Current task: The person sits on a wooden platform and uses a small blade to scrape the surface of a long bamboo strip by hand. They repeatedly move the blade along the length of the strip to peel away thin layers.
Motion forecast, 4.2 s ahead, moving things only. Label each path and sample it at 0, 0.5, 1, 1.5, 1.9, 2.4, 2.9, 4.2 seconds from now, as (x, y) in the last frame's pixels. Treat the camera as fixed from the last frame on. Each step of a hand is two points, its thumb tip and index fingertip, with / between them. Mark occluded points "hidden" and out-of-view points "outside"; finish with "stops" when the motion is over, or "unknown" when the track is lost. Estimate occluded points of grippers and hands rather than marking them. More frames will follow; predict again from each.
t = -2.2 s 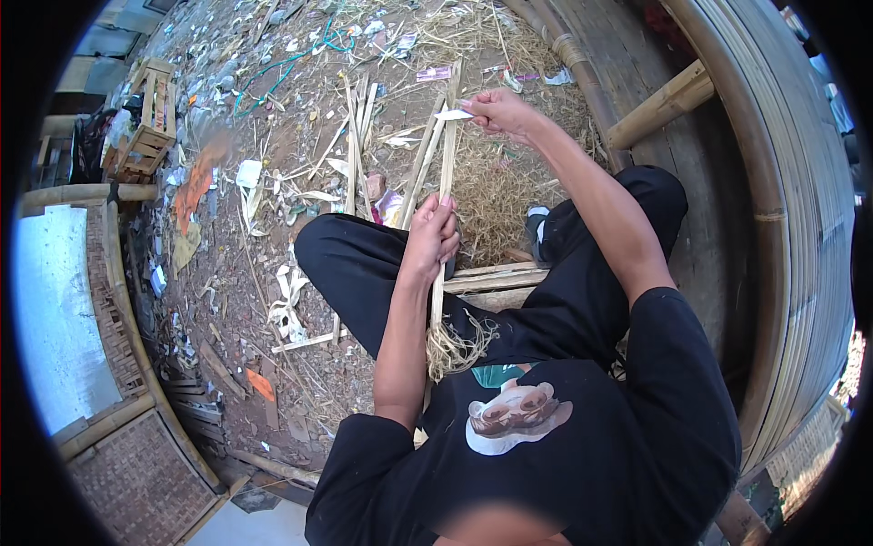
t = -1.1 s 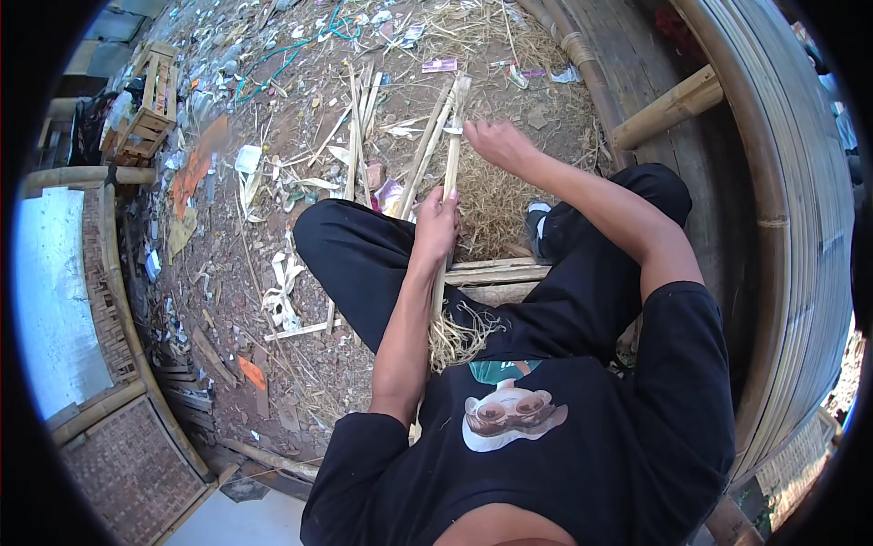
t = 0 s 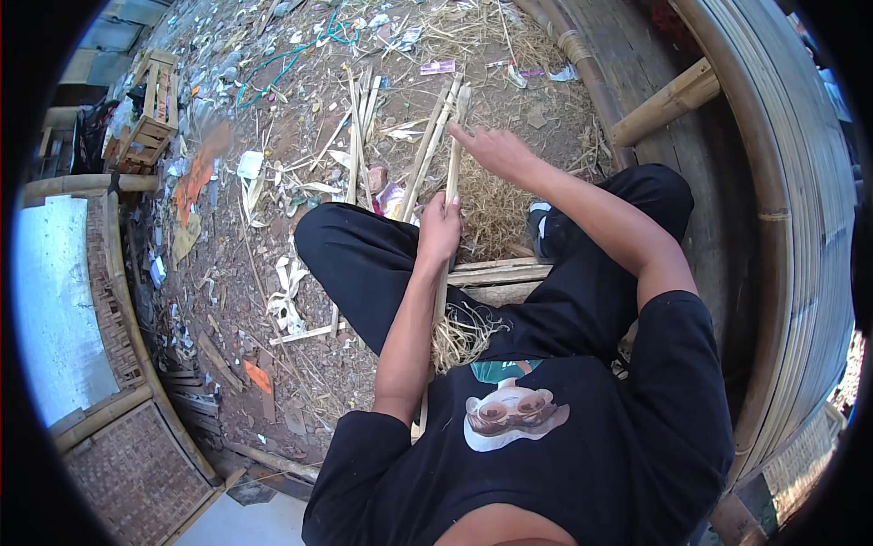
long bamboo strip: (446, 246) (447, 249) (446, 254) (443, 256) (452, 249) (449, 244) (443, 236) (437, 231)
left hand: (456, 193)/(456, 202) (457, 194)/(455, 203) (460, 199)/(454, 207) (458, 201)/(455, 209) (464, 195)/(463, 202) (463, 192)/(467, 199) (444, 144)/(461, 164) (440, 119)/(451, 139)
right hand: (479, 141)/(453, 116) (477, 147)/(442, 129) (481, 144)/(444, 138) (489, 137)/(448, 136) (472, 130)/(462, 102) (470, 134)/(470, 136) (461, 129)/(461, 134) (452, 129)/(458, 141)

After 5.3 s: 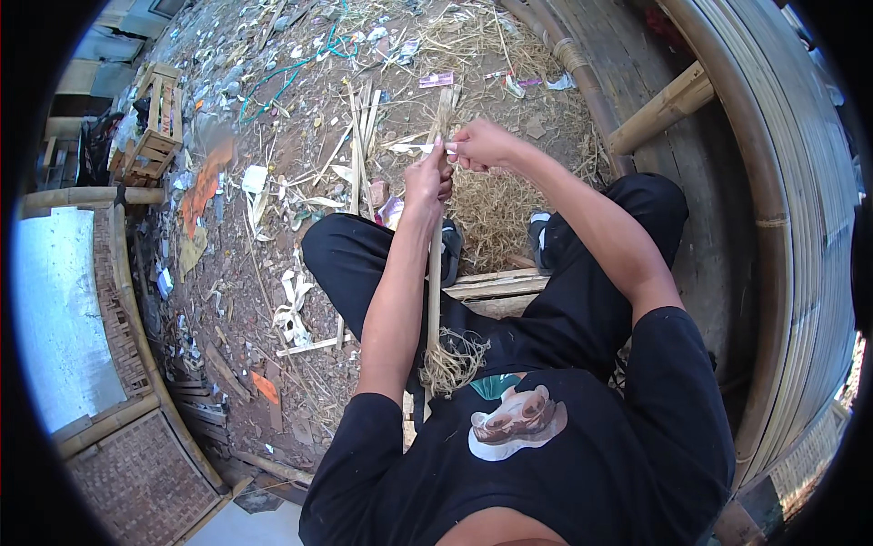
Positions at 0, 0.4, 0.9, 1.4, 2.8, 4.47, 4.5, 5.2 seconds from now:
right hand: (453, 144)/(456, 155) (451, 143)/(454, 154) (450, 142)/(455, 154) (451, 139)/(457, 151) (452, 139)/(458, 148) (451, 135)/(461, 145) (450, 134)/(459, 145) (446, 128)/(454, 132)

